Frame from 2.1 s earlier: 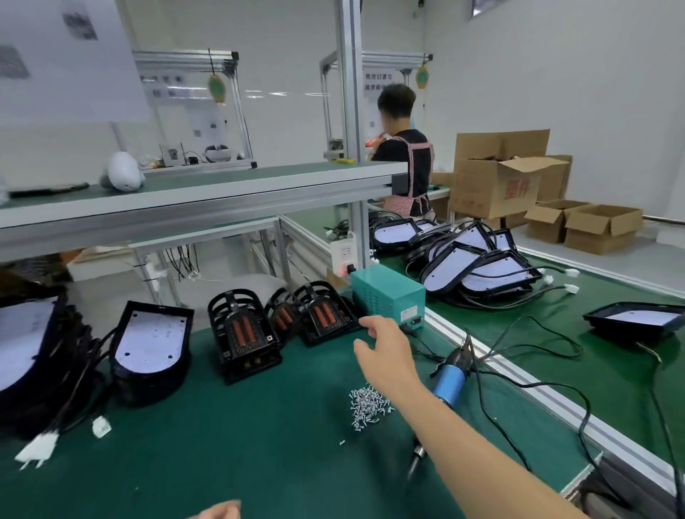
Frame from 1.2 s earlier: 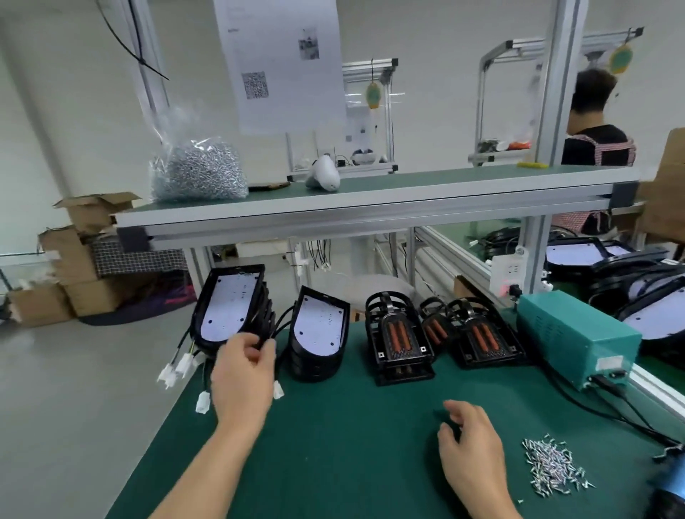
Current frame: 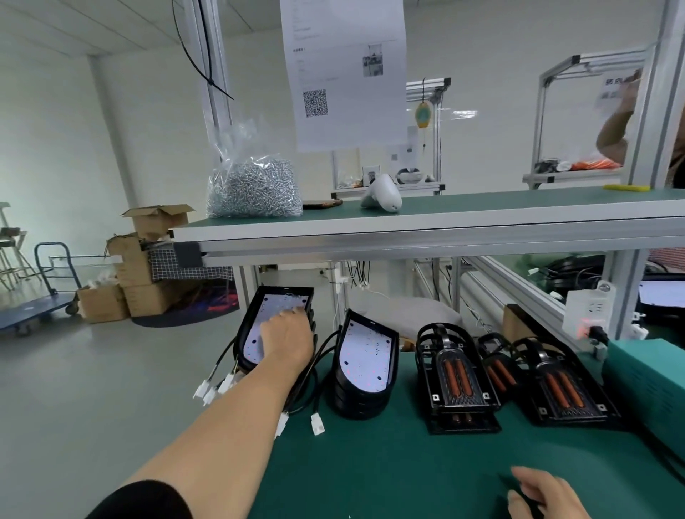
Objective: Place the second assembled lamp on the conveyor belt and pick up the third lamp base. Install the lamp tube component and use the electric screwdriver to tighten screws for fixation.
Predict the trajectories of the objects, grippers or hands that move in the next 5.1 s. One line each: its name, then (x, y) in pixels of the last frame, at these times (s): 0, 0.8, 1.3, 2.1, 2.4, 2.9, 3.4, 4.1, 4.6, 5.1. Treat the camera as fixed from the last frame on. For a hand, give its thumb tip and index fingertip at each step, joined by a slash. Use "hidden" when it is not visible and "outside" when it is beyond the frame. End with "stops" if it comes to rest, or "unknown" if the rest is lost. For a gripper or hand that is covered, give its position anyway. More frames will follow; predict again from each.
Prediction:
black lamp base with white LED panel: (274, 326) (283, 335) (337, 497) outside outside outside outside outside outside outside
left hand: (302, 329)/(293, 318) (307, 347)/(307, 340) (393, 504)/(386, 504) outside outside outside outside outside outside outside
right hand: (514, 510)/(511, 481) (508, 494)/(505, 471) (481, 486)/(483, 479) outside outside outside outside (488, 426)/(495, 447) (420, 396)/(434, 408) (453, 405)/(444, 412)

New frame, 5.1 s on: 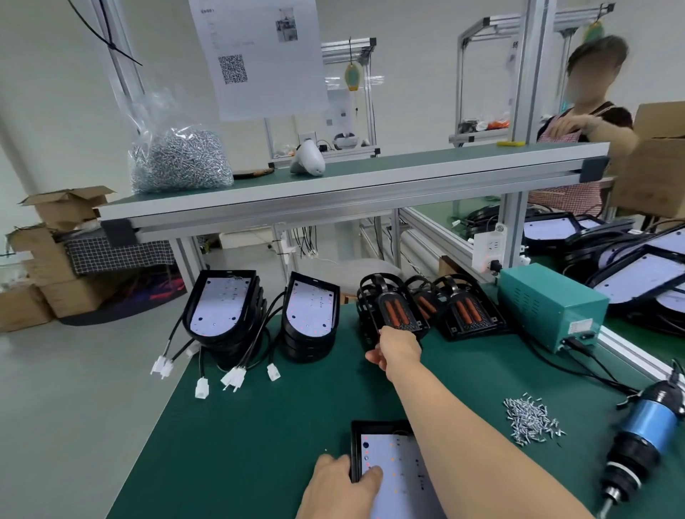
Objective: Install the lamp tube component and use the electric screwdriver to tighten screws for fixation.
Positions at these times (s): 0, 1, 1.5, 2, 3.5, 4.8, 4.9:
black lamp base with white LED panel: (396, 482) (406, 511) outside outside (412, 513) stops
black frame with orange lamp tubes: (394, 310) (395, 351) (421, 458) (407, 470) (410, 495) stops
left hand: (376, 448)/(362, 473) (371, 459)/(358, 487) (376, 450)/(348, 489) (346, 430)/(357, 476) (405, 462)/(385, 483) (409, 462)/(390, 467) (406, 457)/(381, 465)
right hand: (386, 336)/(381, 343) (445, 345)/(439, 361) (447, 387)/(439, 396) (431, 394)/(433, 410) (426, 420)/(423, 416) (530, 454)/(520, 436) (512, 451)/(509, 440)

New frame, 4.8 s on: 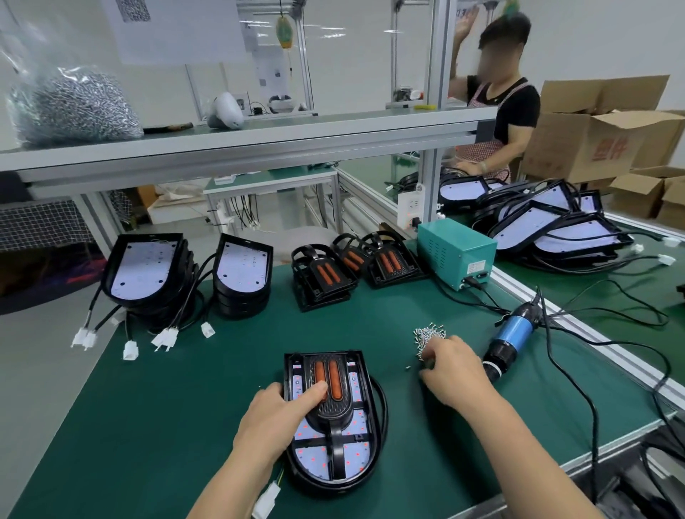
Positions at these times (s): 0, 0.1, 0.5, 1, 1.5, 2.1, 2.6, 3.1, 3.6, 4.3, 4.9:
blue and black electric screwdriver: (512, 337) (512, 337) (512, 337) (512, 337) (512, 337) (509, 340) (510, 338) (494, 323) (466, 280) (426, 253) (433, 253)
small silver screw: hidden hidden hidden (392, 335) (339, 353) hidden hidden hidden hidden (348, 364) (344, 357)
left hand: (327, 378)/(315, 390) (325, 376)/(307, 389) (312, 372)/(295, 395) (294, 359)/(297, 353) (336, 357)/(341, 348) (330, 369)/(325, 365) (328, 370)/(325, 365) (316, 360)/(322, 361) (332, 362)/(337, 364) (337, 365)/(341, 363) (338, 365)/(341, 359)
right hand: (429, 366)/(424, 354) (416, 366)/(415, 358) (418, 357)/(408, 352) (390, 337)/(393, 336) (338, 354)/(354, 346) (488, 330)/(532, 334) (490, 340)/(528, 347) (485, 301)/(476, 311) (452, 256)/(439, 258) (394, 235)/(406, 226) (403, 227)/(418, 229)

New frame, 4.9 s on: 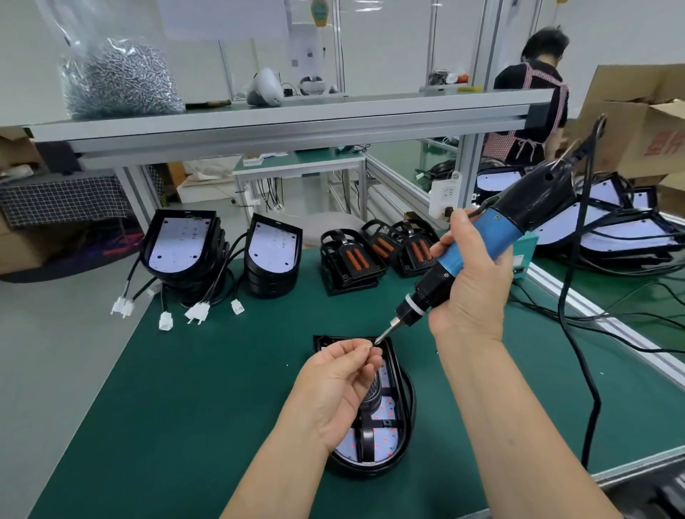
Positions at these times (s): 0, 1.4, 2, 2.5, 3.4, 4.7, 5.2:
black frame with orange lamp tubes: (365, 396) (365, 396) (365, 396) (365, 396) (359, 388) (356, 383) (355, 382)
blue and black electric screwdriver: (483, 242) (483, 253) (478, 247) (458, 237) (432, 226) (398, 247) (383, 251)
left hand: (370, 350)/(373, 345) (362, 348)/(361, 344) (365, 348)/(366, 337) (369, 354)/(371, 340) (354, 347)/(307, 314) (360, 353)/(334, 347) (359, 355)/(334, 343)
right hand: (450, 213)/(466, 216) (453, 231)/(465, 224) (445, 228)/(465, 226) (426, 220)/(446, 216) (402, 215)/(421, 208) (371, 245)/(387, 239) (363, 259)/(375, 257)

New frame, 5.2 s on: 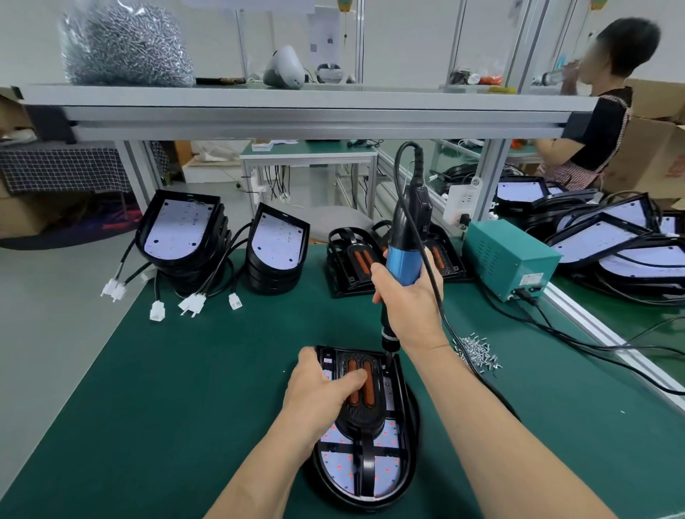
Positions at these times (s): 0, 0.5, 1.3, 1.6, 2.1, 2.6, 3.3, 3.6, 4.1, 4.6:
blue and black electric screwdriver: (404, 262) (483, 257) (544, 353) (543, 355) (544, 354) (544, 354) (544, 354) (543, 354) (542, 352) (548, 337)
small silver screw: hidden hidden hidden hidden hidden hidden hidden hidden (437, 343) (425, 373)
left hand: (363, 370)/(337, 354) (365, 374)/(337, 358) (380, 346)/(326, 311) (441, 347)/(434, 345) (436, 361)/(439, 360) (422, 365)/(436, 370) (421, 361)/(415, 352) (412, 352)/(422, 357) (426, 348)/(437, 345) (417, 378)/(422, 373)
right hand: (377, 267)/(390, 265) (447, 242)/(462, 231) (540, 323)/(537, 326) (549, 320)/(539, 327) (549, 320)/(539, 326) (549, 322)/(539, 327) (549, 321)/(540, 327) (547, 321)/(540, 327) (544, 320)/(536, 327) (555, 298)/(546, 309)

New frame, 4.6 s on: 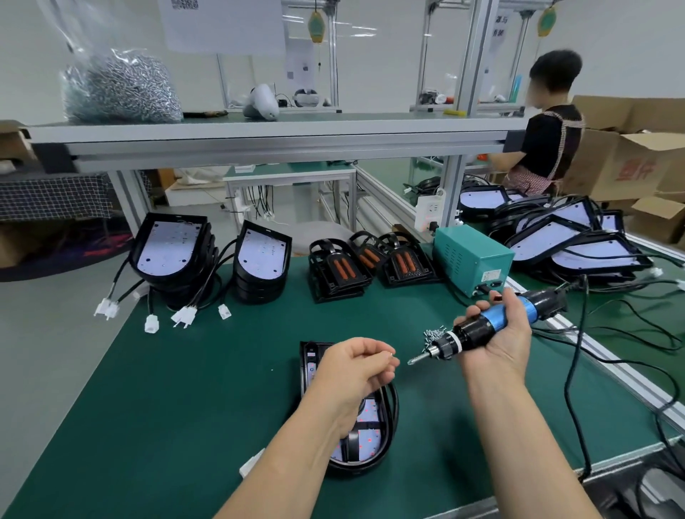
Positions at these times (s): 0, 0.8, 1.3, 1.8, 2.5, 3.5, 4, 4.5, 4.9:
blue and black electric screwdriver: (496, 319) (493, 312) (493, 314) (488, 313) (484, 309) (424, 304) (415, 308) (401, 307) (403, 311)
small silver screw: (394, 356) (384, 368) (383, 371) (380, 372) (374, 367) (380, 408) (378, 414) hidden hidden
left hand: (387, 362)/(391, 356) (384, 383)/(385, 371) (381, 381)/(381, 372) (374, 379)/(378, 374) (369, 374)/(355, 328) (343, 367)/(311, 377) (343, 366)/(312, 375) (344, 365)/(317, 376) (347, 365)/(320, 375)
right hand: (499, 285)/(492, 296) (488, 272)/(490, 277) (490, 275)/(493, 280) (482, 276)/(492, 283) (480, 273)/(489, 276) (393, 288)/(409, 287) (383, 294)/(400, 293) (370, 300)/(386, 301) (370, 311)/(385, 306)

